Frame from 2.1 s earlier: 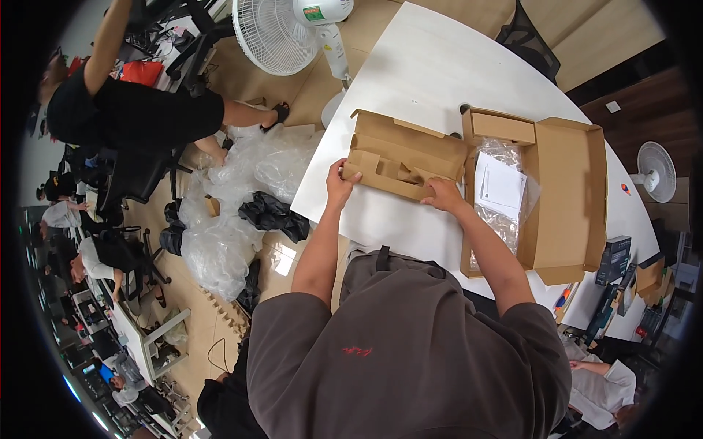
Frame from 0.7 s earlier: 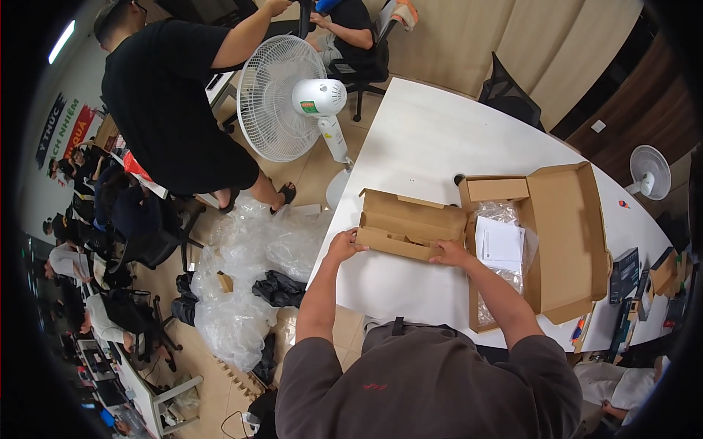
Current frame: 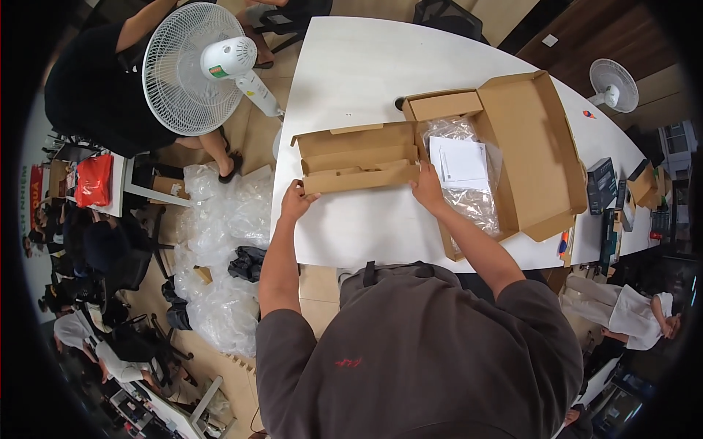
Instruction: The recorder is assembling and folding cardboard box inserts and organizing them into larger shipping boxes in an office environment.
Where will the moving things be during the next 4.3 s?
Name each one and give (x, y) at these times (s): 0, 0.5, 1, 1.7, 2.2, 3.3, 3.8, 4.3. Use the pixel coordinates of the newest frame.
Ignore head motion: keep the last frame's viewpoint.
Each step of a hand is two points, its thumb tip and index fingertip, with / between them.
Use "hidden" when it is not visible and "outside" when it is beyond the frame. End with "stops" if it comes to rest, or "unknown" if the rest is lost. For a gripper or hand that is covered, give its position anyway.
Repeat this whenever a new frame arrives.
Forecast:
small brown folding cardboard insert: (358, 159) (355, 172) (353, 179) (357, 196) (360, 195) (359, 189) stops
left hand: (318, 196)/(314, 190) (316, 210)/(311, 202) (312, 222)/(304, 201) (312, 240)/(313, 226) (314, 227)/(308, 212) (312, 214)/(303, 212) (313, 217)/(305, 213) (314, 221)/(305, 213)
right hand: (411, 184)/(420, 162) (407, 190)/(419, 179) (413, 205)/(411, 192) (412, 219)/(412, 201) (395, 215)/(399, 204) (371, 215)/(374, 212) (371, 206)/(362, 195) (371, 215)/(359, 194)

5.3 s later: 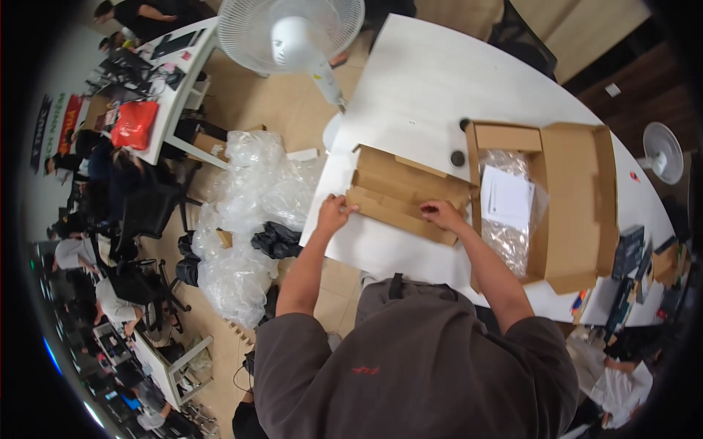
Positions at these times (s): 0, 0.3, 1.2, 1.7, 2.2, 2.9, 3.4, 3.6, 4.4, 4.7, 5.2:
small brown folding cardboard insert: (409, 195) (408, 194) (407, 197) (410, 210) (412, 208) (416, 200) (408, 191) (411, 192) (410, 201) stops
left hand: (357, 207)/(345, 205) (358, 224)/(353, 200) (355, 238)/(351, 228) (355, 236)/(348, 226) (359, 236)/(354, 228) (376, 220)/(361, 204) (425, 212)/(418, 208) (427, 209)/(418, 209) (409, 219)/(408, 219) (408, 222)/(408, 221) (411, 222)/(403, 217)
right hand: (423, 216)/(421, 208) (408, 228)/(417, 205) (415, 237)/(421, 192) (420, 224)/(426, 210) (421, 236)/(427, 216) (429, 226)/(438, 208) (424, 211)/(434, 198) (426, 210)/(433, 199) (425, 210)/(434, 212) (419, 217)/(427, 211) (409, 221)/(413, 215)

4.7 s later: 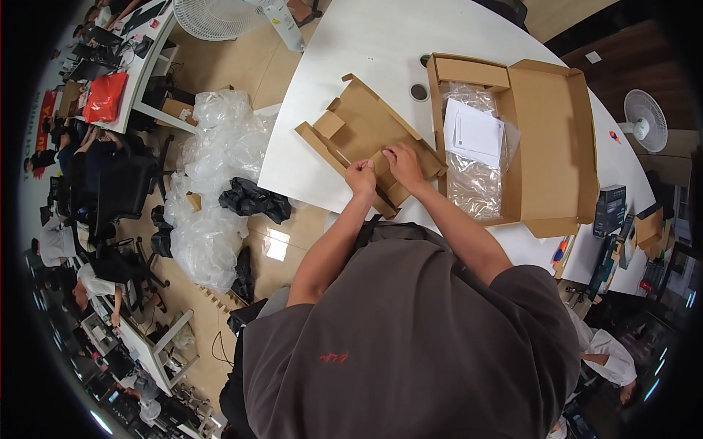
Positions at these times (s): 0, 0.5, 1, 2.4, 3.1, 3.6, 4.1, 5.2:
small brown folding cardboard insert: (368, 143) (372, 141) (375, 133) (376, 134) (369, 137) (370, 136) (371, 137) (384, 132)
left hand: (369, 161)/(369, 161) (372, 160)/(364, 156) (374, 190)/(365, 163) (364, 211)/(360, 205) (363, 214)/(361, 205) (357, 205)/(358, 198) (364, 212)/(359, 201) (368, 197)/(354, 162)
right hand: (380, 155)/(389, 149) (371, 160)/(375, 155) (368, 145)/(376, 137) (362, 147)/(375, 145) (360, 150)/(383, 137) stops

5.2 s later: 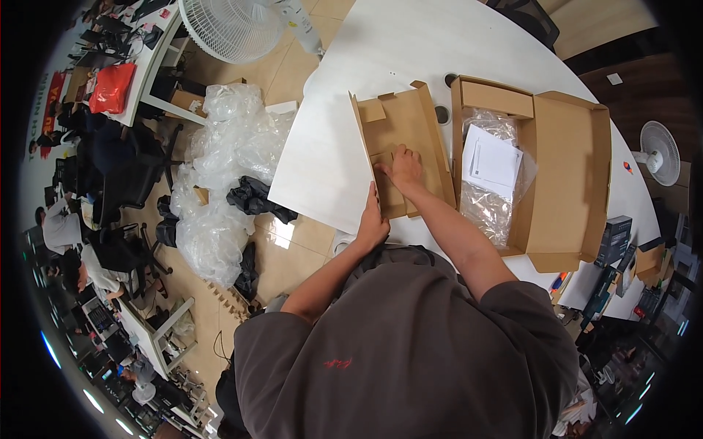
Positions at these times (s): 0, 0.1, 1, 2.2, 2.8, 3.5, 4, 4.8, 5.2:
small brown folding cardboard insert: (402, 150) (402, 149) (407, 151) (406, 153) (413, 151) (412, 149) (412, 153) (417, 158) (418, 157)
left hand: (380, 216)/(369, 181) (381, 217)/(371, 182) (389, 214)/(382, 175) (412, 207)/(392, 169) (405, 204)/(386, 162) (398, 202)/(382, 163) (412, 198)/(395, 166) (417, 198)/(400, 174) (416, 200)/(400, 177)
right hand: (381, 167)/(400, 149) (384, 164)/(398, 136) (390, 162)/(385, 120) (389, 156)/(382, 130) (404, 201)/(400, 168) (398, 195)/(393, 154) (404, 185)/(402, 154) (382, 132)/(390, 107) (380, 137)/(389, 111)

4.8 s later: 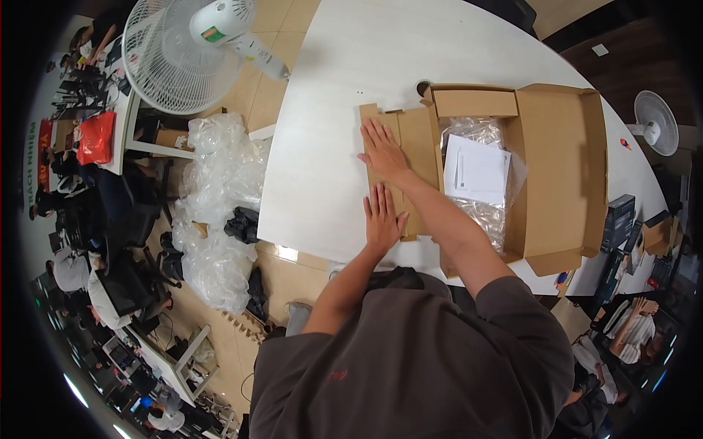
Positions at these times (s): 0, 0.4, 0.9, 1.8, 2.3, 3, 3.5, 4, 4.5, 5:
left hand: (406, 213)/(385, 191) (404, 216)/(386, 195) (402, 204)/(386, 183) (397, 208)/(374, 179) (404, 205)/(386, 179) (410, 204)/(386, 175) (410, 202)/(386, 173) (409, 199)/(391, 175) (404, 198)/(392, 173) (394, 201)/(395, 177)
right hand: (360, 152)/(364, 125) (358, 157)/(364, 129) (405, 121)/(402, 107) (407, 131)/(398, 118) (405, 135)/(396, 121) (413, 244)/(413, 230) (411, 228)/(415, 223) (443, 185)/(452, 177) (401, 186)/(405, 186) (381, 181)/(386, 180)

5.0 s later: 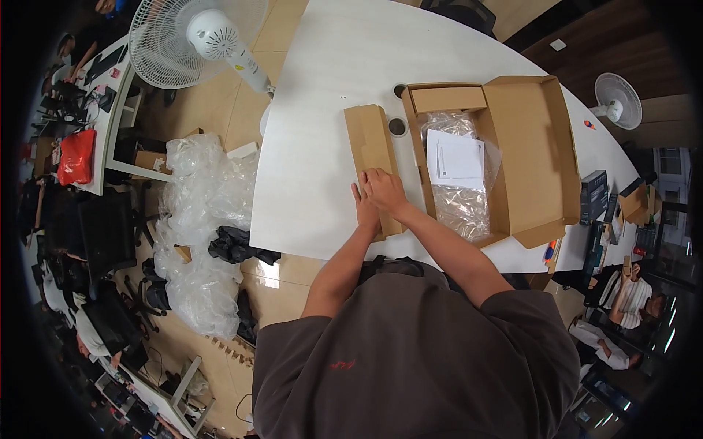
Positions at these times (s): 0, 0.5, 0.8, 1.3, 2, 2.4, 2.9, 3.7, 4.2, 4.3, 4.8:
small brown folding cardboard insert: (372, 169) (369, 173) (367, 175) (368, 177) (377, 186) (412, 234) (433, 284) (438, 296) (444, 270) (444, 258) (391, 132)
left hand: (378, 204)/(376, 180) (370, 202)/(368, 187) (348, 182)/(339, 168) (369, 156)/(340, 143) (369, 167)/(363, 158) (405, 227)/(412, 208) (420, 279)/(423, 254) (421, 276)/(422, 276) (440, 277)/(434, 256) (442, 272)/(438, 246) (388, 99)/(375, 81)
right hand: (366, 181)/(370, 180) (352, 185)/(355, 185) (351, 188)/(353, 187) (356, 196)/(358, 190) (383, 183)/(390, 172) (424, 237)/(435, 210) (447, 298)/(455, 260) (467, 334)/(466, 290) (483, 278)/(474, 267) (487, 265)/(477, 253) (413, 200)/(417, 166)

